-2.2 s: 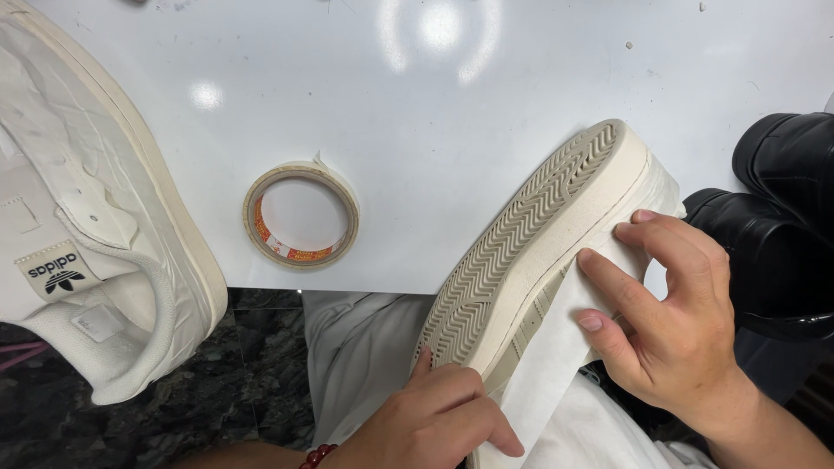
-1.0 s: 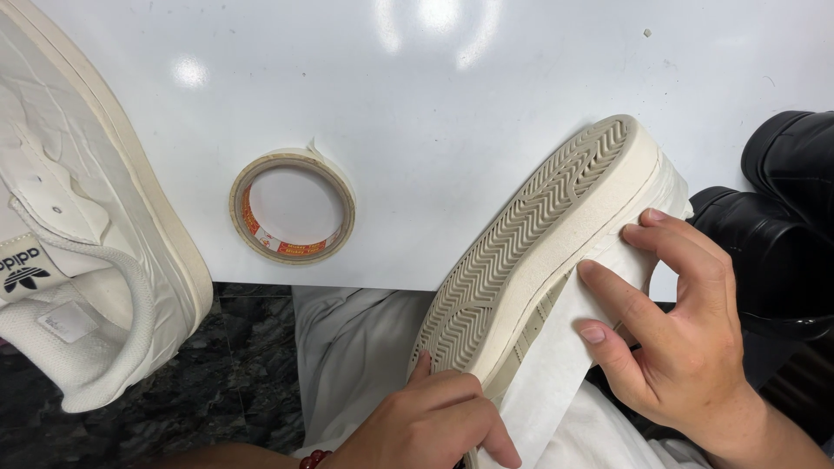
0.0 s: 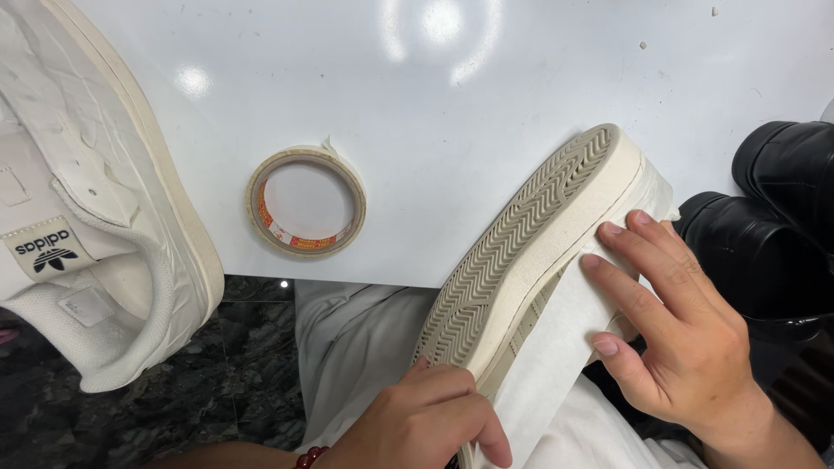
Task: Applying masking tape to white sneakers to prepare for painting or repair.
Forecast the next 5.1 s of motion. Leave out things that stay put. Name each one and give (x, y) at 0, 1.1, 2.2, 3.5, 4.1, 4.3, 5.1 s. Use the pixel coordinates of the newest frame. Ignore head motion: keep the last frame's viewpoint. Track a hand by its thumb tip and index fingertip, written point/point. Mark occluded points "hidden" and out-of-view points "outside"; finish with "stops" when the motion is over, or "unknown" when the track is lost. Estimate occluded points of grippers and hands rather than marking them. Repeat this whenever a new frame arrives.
white sneaker with herringbone sole: (547, 267) (549, 264) (561, 268) hidden outside outside outside
wide masking tape roll with blue-printed core: (485, 461) (486, 457) outside (630, 387) (679, 169) (670, 136) (696, 104)
left hand: (497, 455)/(477, 459) (498, 446)/(478, 457) (461, 430)/(468, 383) unknown
right hand: (587, 321)/(590, 261) (575, 326)/(596, 265) (637, 243)/(711, 222) unknown

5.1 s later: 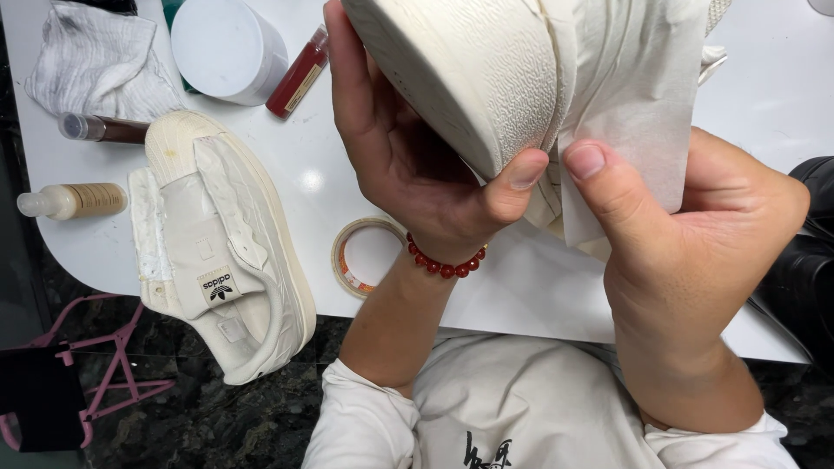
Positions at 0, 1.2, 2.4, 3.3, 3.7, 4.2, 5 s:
white sneaker with herringbone sole: (534, 78) (505, 86) (511, 82) (507, 104) (516, 85) (517, 83) (529, 83)
wide masking tape roll with blue-printed core: (593, 245) (571, 237) (550, 221) (561, 222) (570, 224) (588, 233) (572, 230)
left hand: (535, 159)/(330, 28) (499, 143)/(304, 52) (504, 106)/(358, 29) (491, 69)/(394, 29) (513, 86)/(415, 21) (508, 89)/(418, 12) (531, 88)/(429, 14)
right hand: (587, 139)/(589, 146) (569, 138)/(598, 126) (537, 148)/(569, 130) (544, 126)/(579, 127) (548, 126)/(573, 122) (554, 142)/(576, 134) (545, 133)/(574, 132)

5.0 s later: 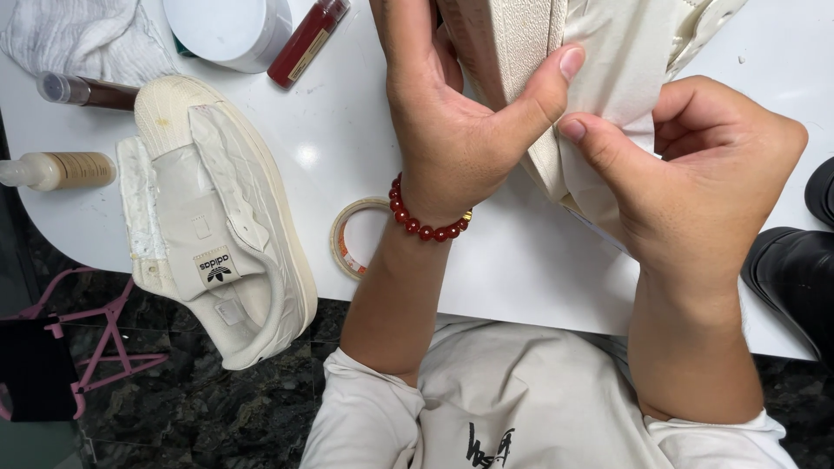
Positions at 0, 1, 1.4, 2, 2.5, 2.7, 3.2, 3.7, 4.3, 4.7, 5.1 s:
white sneaker with herringbone sole: (567, 59) (556, 66) (552, 69) (555, 68) (562, 58) (566, 57) (574, 54) (573, 47) (573, 55) (569, 61) (568, 62)
wide masking tape roll with blue-printed core: (599, 219) (585, 227) (581, 223) (586, 213) (586, 215) (588, 219) (591, 219) (593, 223) stops
left hand: (567, 64)/outside (535, 59)/outside (535, 44)/outside (517, 56)/outside (559, 70)/outside (547, 80)/outside (561, 75)/outside (562, 57)/outside (553, 86)/outside (532, 73)/outside (536, 71)/outside
right hand: (578, 114)/(609, 114) (558, 122)/(591, 112) (556, 124)/(599, 109) (580, 110)/(621, 106) (579, 114)/(617, 111) (581, 118)/(615, 120) (579, 128)/(608, 129) (577, 133)/(607, 132) (583, 126)/(612, 127) (588, 127)/(616, 125) (604, 103)/(615, 110)

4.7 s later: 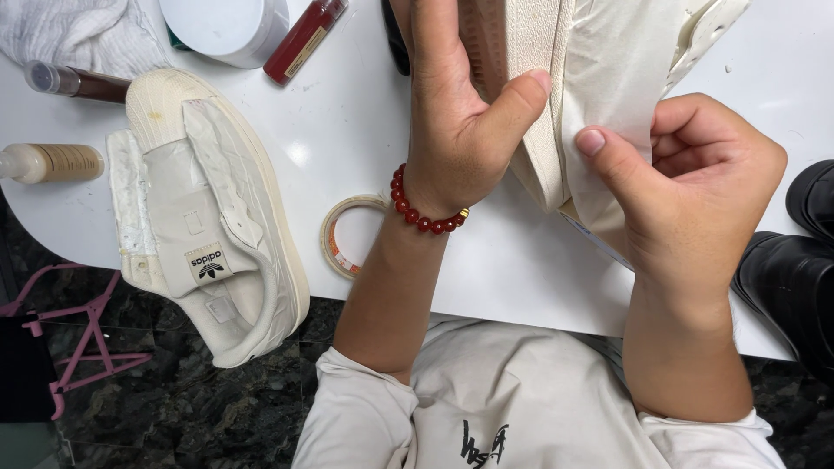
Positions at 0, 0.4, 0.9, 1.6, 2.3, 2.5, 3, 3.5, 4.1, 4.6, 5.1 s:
white sneaker with herringbone sole: (573, 65) (572, 66) (582, 53) (576, 68) (580, 64) (580, 62) (583, 66) (579, 64) (572, 63) (589, 77) (587, 73)
wide masking tape roll with blue-printed core: (602, 232) (601, 227) (597, 229) (595, 227) (594, 226) (595, 226) (598, 224) (598, 228) (605, 229) (610, 230) (623, 237)
left hand: (535, 76)/outside (539, 75)/outside (589, 77)/outside (545, 86)/outside (561, 83)/outside (556, 104)/outside (558, 82)/outside (583, 68)/outside (579, 72)/outside (563, 107)/outside (579, 85)/outside
right hand: (590, 131)/(618, 129) (608, 107)/(617, 115) (597, 107)/(608, 123) (600, 116)/(638, 120) (593, 118)/(635, 123) (588, 121)/(630, 119) (590, 116)/(632, 116) (595, 119)/(678, 93) (592, 131)/(637, 114) (595, 133)/(630, 123) (604, 136)/(636, 119)

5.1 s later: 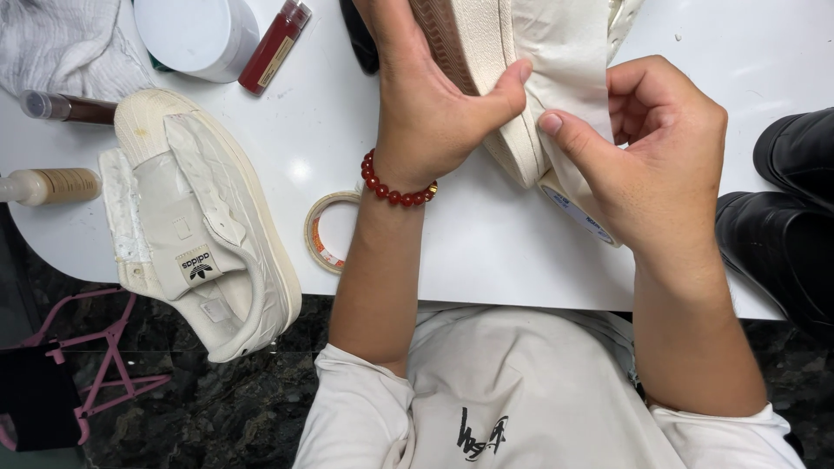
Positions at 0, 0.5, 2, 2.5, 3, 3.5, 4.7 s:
white sneaker with herringbone sole: (524, 52) (532, 52) (529, 53) (534, 56) (519, 62) (525, 63) (522, 72)
wide masking tape roll with blue-printed core: (580, 208) (570, 188) (575, 205) (582, 221) (579, 230) (587, 241) (589, 248)
left hand: (526, 66)/outside (502, 58)/outside (522, 75)/outside (526, 81)/outside (501, 73)/outside (496, 76)/outside (493, 62)/outside
right hand: (548, 111)/(578, 91) (549, 111)/(582, 98) (553, 133)/(559, 125) (554, 135)/(575, 123) (550, 150)/(587, 134) (564, 159)/(598, 151) (564, 156)/(589, 139)

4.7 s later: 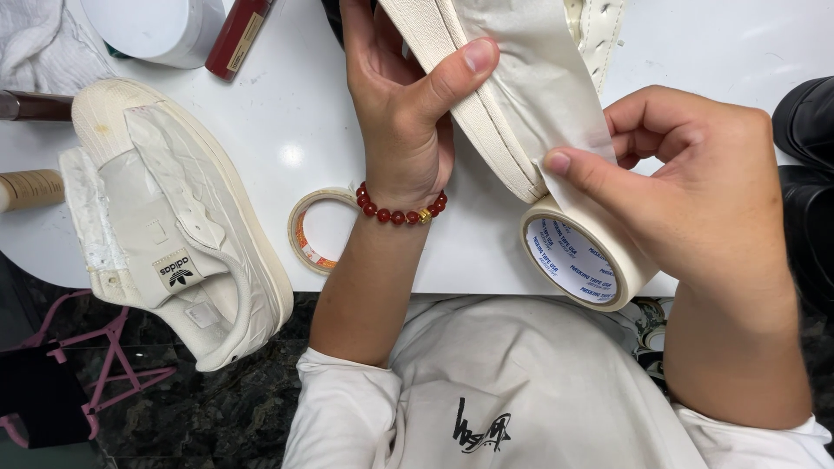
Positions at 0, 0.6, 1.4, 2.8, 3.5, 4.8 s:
white sneaker with herringbone sole: (508, 65) (508, 63) (516, 56) (523, 57) (532, 27) (585, 11)
wide masking tape roll with blue-printed core: (586, 251) (588, 245) (583, 247) (601, 258) (602, 266) (591, 293)
left hand: (476, 57)/outside (479, 54)/outside (494, 59)/outside (488, 59)/outside (479, 41)/outside (528, 122)/outside
right hand: (557, 154)/(583, 134) (553, 148)/(577, 134) (554, 141)/(590, 139) (558, 159)/(595, 70) (538, 139)/(573, 50) outside

